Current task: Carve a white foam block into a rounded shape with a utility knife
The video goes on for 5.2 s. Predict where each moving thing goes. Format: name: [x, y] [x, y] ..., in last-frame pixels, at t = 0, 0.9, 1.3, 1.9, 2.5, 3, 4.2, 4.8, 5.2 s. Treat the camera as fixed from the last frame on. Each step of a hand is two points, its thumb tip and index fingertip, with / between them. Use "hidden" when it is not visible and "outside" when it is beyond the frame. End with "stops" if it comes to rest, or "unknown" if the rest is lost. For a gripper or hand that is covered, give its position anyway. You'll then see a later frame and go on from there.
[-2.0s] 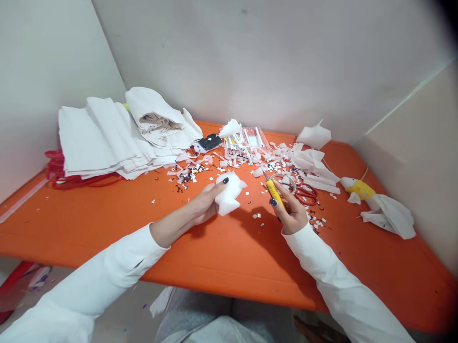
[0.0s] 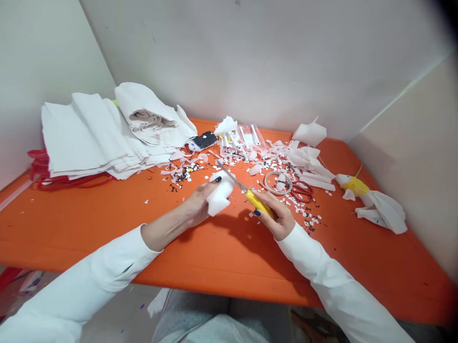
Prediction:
white fish-shaped foam piece: [220, 193] [236, 202] [237, 193] [235, 191] [227, 196] [225, 198] [224, 199] [225, 200] [232, 203]
yellow utility knife: [250, 195] [304, 168] [329, 164] [295, 181] [251, 203] [249, 203] [250, 201] [251, 201] [274, 188]
left hand: [228, 184]/[227, 189] [240, 202]/[235, 192] [234, 195]/[235, 187] [232, 198]/[238, 191] [227, 187]/[232, 196] [228, 185]/[230, 197] [228, 188]/[230, 200] [231, 190]/[232, 199] [238, 193]/[242, 202]
right hand: [260, 211]/[254, 191] [288, 182]/[299, 171] [318, 181]/[330, 175] unknown

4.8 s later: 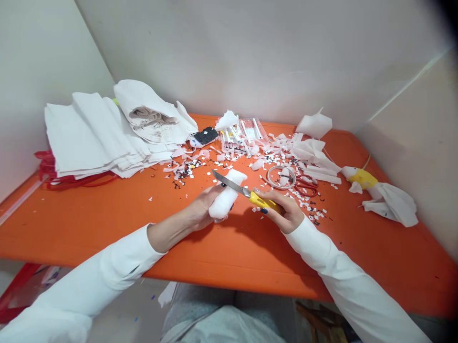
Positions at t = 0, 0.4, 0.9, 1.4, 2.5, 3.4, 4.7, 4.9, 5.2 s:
white fish-shaped foam piece: [226, 195] [233, 198] [239, 205] [234, 199] [233, 192] [222, 184] [222, 187] stops
yellow utility knife: [253, 196] [276, 183] [267, 188] [314, 168] [262, 184] [253, 204] [247, 197] stops
left hand: [232, 186]/[233, 195] [240, 188]/[244, 197] [249, 199]/[248, 199] [242, 193]/[242, 196] [241, 194]/[243, 190] [220, 187]/[227, 191] [222, 186]/[224, 187] [225, 187]/[225, 188] [228, 194]/[227, 191]
right hand: [262, 210]/[254, 197] [262, 202]/[268, 184] [259, 204]/[264, 193] [288, 182]/[295, 178] [259, 201]/[253, 190] [261, 215]/[254, 201] [256, 212]/[253, 199] stops

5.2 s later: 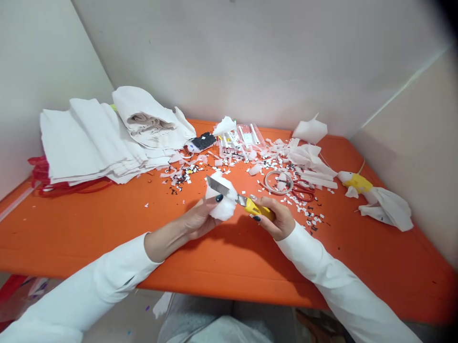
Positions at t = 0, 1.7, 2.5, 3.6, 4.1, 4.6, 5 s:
white fish-shaped foam piece: [220, 196] [217, 206] [218, 209] [221, 215] [220, 223] [232, 213] [236, 217]
yellow utility knife: [248, 205] [245, 213] [249, 213] [251, 213] [246, 212] [278, 181] [266, 189]
left hand: [226, 201]/[225, 197] [221, 204]/[218, 210] [224, 203]/[222, 212] [224, 217]/[228, 224] [222, 225]/[232, 226] [244, 215]/[239, 211] [244, 211]/[240, 212]
right hand: [256, 218]/[252, 204] [256, 226]/[248, 211] [258, 225]/[250, 211] [256, 224]/[250, 210] [257, 226]/[250, 212] [259, 207]/[264, 187] [253, 210]/[257, 195]

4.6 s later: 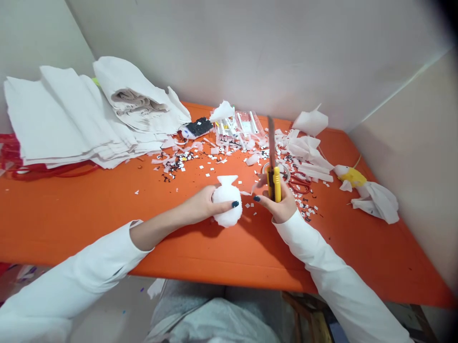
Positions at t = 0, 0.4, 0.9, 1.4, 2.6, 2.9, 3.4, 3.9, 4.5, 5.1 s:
white fish-shaped foam piece: [227, 203] [230, 207] [225, 196] [234, 195] [227, 184] [220, 182] [220, 184] [218, 184] stops
yellow utility knife: [276, 172] [263, 180] [330, 152] [257, 174] [247, 193] [247, 198] [249, 197] stops
left hand: [239, 205]/[234, 202] [239, 201]/[235, 202] [227, 197]/[228, 183] [234, 191]/[232, 181] [226, 185]/[227, 180] [219, 182]/[218, 189] [221, 187]/[225, 187] [222, 181]/[224, 184] [225, 181]/[223, 182] [222, 187]/[222, 183]
right hand: [255, 197]/[261, 178] [249, 201]/[253, 185] [312, 170]/[320, 162] [249, 193]/[251, 181] [254, 204]/[249, 190] [253, 209]/[247, 195] [255, 207]/[252, 193] [250, 206]/[249, 192] stops

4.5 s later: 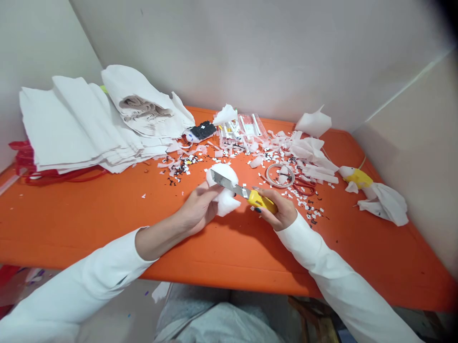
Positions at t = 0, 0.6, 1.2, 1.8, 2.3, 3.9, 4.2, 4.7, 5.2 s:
white fish-shaped foam piece: [224, 189] [222, 188] [220, 188] [235, 199] [233, 193] hidden [223, 201] [220, 200] [219, 204]
yellow utility knife: [252, 196] [253, 195] [256, 191] [270, 180] [323, 161] [243, 202] [245, 202] [252, 200] [250, 199]
left hand: [230, 184]/[228, 185] [228, 190]/[227, 185] [225, 190]/[225, 184] [243, 206]/[237, 187] [240, 198]/[239, 187] unknown
right hand: [253, 207]/[252, 193] [254, 205]/[253, 192] [260, 201]/[259, 190] [256, 197]/[261, 184] [295, 172]/[302, 168] [256, 214]/[252, 197] stops

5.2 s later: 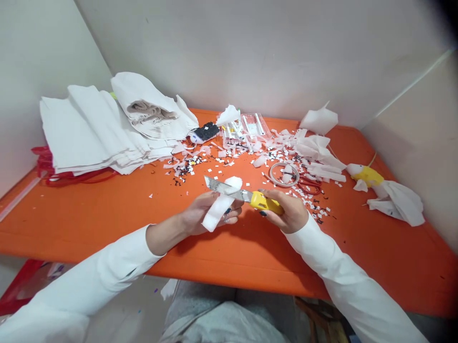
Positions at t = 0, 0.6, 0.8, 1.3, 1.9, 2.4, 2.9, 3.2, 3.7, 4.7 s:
white fish-shaped foam piece: [222, 203] [220, 204] [220, 205] [220, 206] [232, 204] [239, 209] [236, 202] [232, 200] [229, 205] [226, 206]
yellow utility knife: [253, 198] [255, 200] [252, 198] [260, 199] [282, 169] [275, 175] [339, 155] [255, 197] [255, 203] [252, 200]
left hand: [231, 197]/[236, 201] [228, 198]/[231, 206] [230, 197]/[230, 208] [230, 196]/[228, 209] [240, 199]/[242, 196] [248, 207]/[247, 199] [241, 196]/[240, 186] [232, 189]/[236, 189] [229, 195]/[234, 199] [228, 195]/[233, 204]
right hand: [261, 211]/[257, 194] [262, 211]/[257, 195] [262, 210]/[257, 195] [263, 210]/[258, 195] [281, 179]/[277, 177] [259, 194]/[265, 182] [317, 170]/[328, 164] [266, 206]/[260, 197] [264, 213]/[260, 204] [263, 211]/[257, 201]

